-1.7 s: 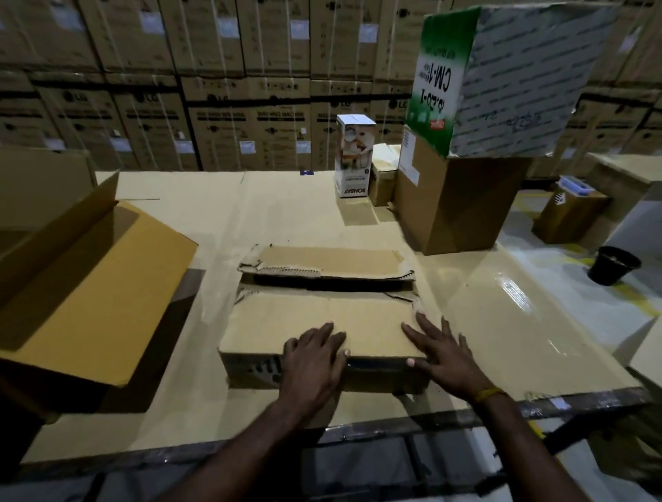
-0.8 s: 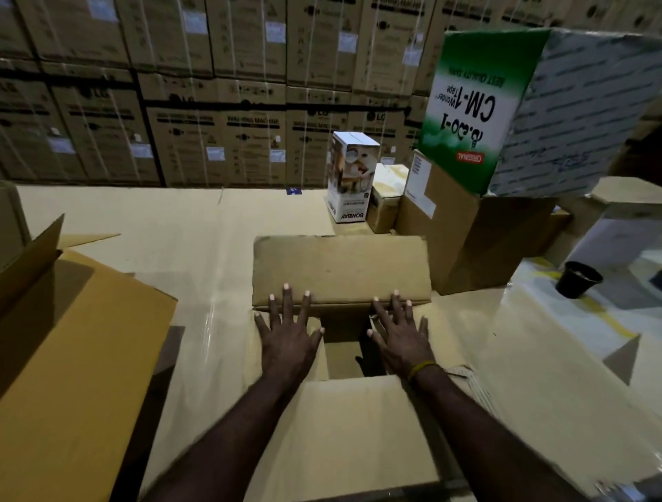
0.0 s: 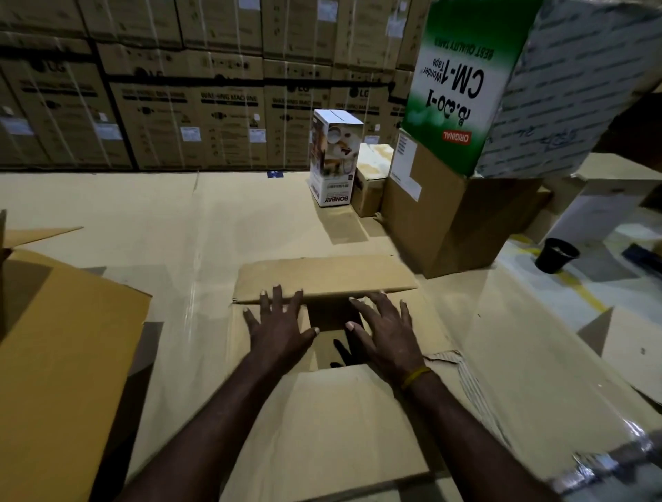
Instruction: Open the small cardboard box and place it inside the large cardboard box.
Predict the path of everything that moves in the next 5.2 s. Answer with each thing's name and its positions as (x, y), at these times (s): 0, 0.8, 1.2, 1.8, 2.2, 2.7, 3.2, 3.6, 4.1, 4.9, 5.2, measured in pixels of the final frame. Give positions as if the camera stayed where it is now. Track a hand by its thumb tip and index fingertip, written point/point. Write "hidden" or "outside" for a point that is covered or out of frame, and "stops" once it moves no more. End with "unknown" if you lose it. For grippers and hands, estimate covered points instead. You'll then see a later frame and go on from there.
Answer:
small brown cardboard box: (333, 357) (372, 430) (393, 486) (377, 450) (364, 431) (365, 416) (366, 389) (352, 385) (378, 426) (392, 462) (378, 443)
left hand: (319, 327)/(300, 289) (355, 452)/(346, 408) outside outside (375, 446)/(378, 395) (416, 376)/(405, 326) (454, 398)/(488, 362) (452, 401)/(482, 379) (452, 476)/(443, 435) outside/(393, 453) (372, 493)/(350, 427)
right hand: (351, 325)/(351, 300) (392, 450)/(402, 408) outside outside (399, 465)/(420, 408) (435, 440)/(464, 395) (471, 434)/(525, 407) (484, 444)/(505, 409) (481, 485)/(483, 438) outside/(459, 480) outside/(450, 467)

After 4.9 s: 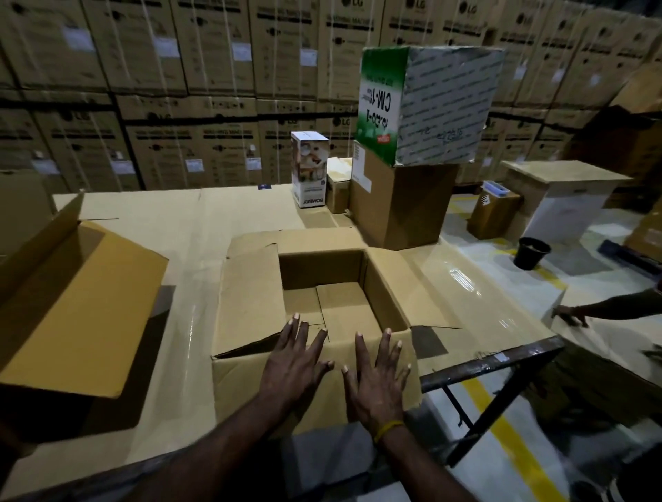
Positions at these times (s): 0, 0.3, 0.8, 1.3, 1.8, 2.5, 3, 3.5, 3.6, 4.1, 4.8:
small brown cardboard box: (321, 321) (314, 314) (303, 307) (294, 308) (289, 308) (300, 318) (310, 341) (248, 318) (214, 301) outside hidden
left hand: (335, 358)/(323, 320) (309, 340)/(297, 307) (251, 317)/(235, 282) (251, 350)/(230, 331) (257, 361)/(240, 347) (270, 376)/(253, 350) (256, 391)/(242, 362) (201, 339)/(193, 301) (177, 324)/(168, 284) outside unknown
right hand: (347, 364)/(364, 332) (334, 364)/(359, 326) (329, 358)/(349, 319) (331, 360)/(347, 321) (332, 361)/(348, 325) (348, 364)/(362, 339) (353, 387)/(372, 364) (326, 377)/(359, 360) (309, 371)/(347, 354) (37, 411)/(65, 386) unknown

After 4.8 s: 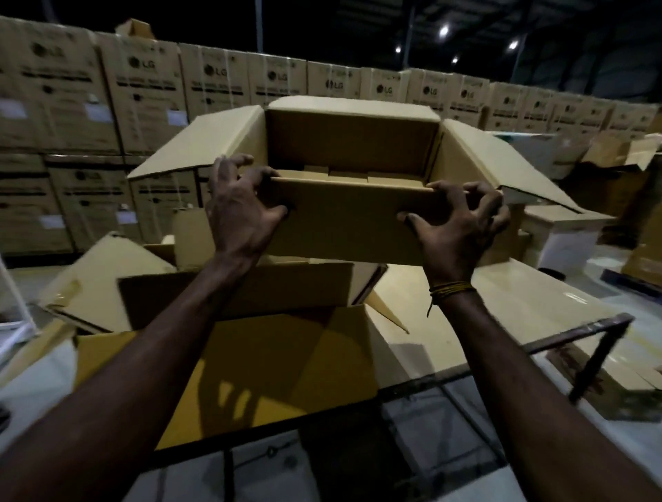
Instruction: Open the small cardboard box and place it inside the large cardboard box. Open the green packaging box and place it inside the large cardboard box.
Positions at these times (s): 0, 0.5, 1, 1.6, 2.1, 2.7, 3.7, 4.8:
small brown cardboard box: (350, 186) (210, 201) (226, 221) (235, 231) (233, 249) (234, 261) (245, 282) (245, 282)
left hand: (286, 205)/(273, 173) (156, 213)/(136, 182) (175, 211)/(159, 182) (192, 217)/(182, 199) (179, 243)/(180, 237) (191, 288)/(186, 286) (330, 256)/(329, 227) (456, 268)/(455, 247)
right hand: (406, 213)/(435, 188) (264, 202)/(285, 177) (268, 209)/(291, 187) (276, 214)/(294, 197) (287, 246)/(296, 231) (298, 275)/(309, 276) (341, 257)/(342, 235) (476, 280)/(485, 256)

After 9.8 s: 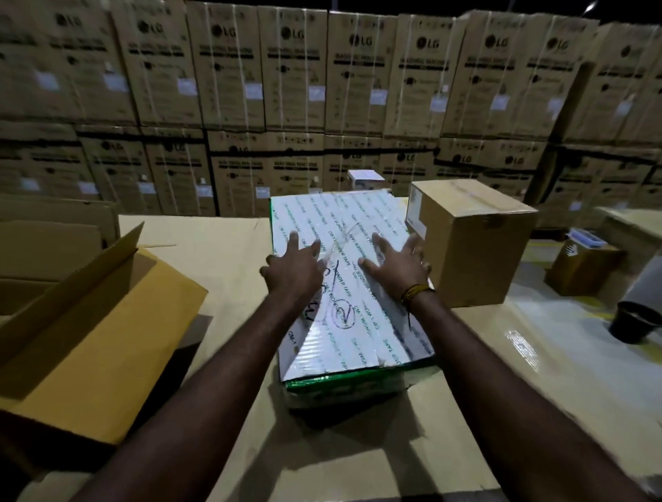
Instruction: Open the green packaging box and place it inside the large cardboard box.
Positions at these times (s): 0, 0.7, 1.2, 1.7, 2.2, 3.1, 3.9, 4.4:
green and white CM-1 tape box: (350, 295) (355, 335) (371, 344) (343, 341) (287, 342) (312, 335) (348, 304) (365, 302)
left hand: (324, 259)/(316, 243) (309, 292)/(300, 291) (381, 325)/(377, 312) (342, 322)/(359, 255) (317, 289)/(322, 270) (334, 321)/(330, 314) (352, 268)/(349, 223) (355, 260)/(355, 227)
right hand: (360, 261)/(377, 237) (327, 321)/(352, 288) (383, 334)/(392, 291) (377, 334)/(395, 250) (370, 314)/(371, 295) (362, 333)/(376, 319) (374, 278)/(389, 235) (395, 273)/(407, 236)

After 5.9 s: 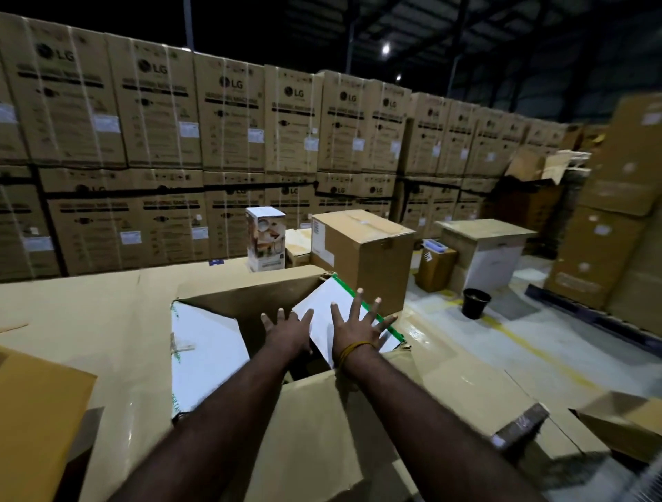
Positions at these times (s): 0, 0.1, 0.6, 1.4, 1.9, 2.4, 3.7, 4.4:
green and white CM-1 tape box: (290, 362) (289, 360) (289, 355) (297, 363) (299, 370) (285, 379) (286, 384) (302, 378)
left hand: (312, 351)/(310, 309) (310, 354)/(314, 308) (317, 299)/(312, 268) (366, 325)/(384, 303) (289, 353)/(284, 344) (251, 312)/(233, 322) (182, 410)/(167, 384) (263, 431)/(230, 402)
right hand: (335, 353)/(336, 301) (334, 359)/(336, 306) (331, 328)/(326, 299) (389, 327)/(399, 325) (308, 341)/(319, 320) (230, 399)/(250, 391) (218, 428)/(221, 388) (355, 386)/(365, 339)

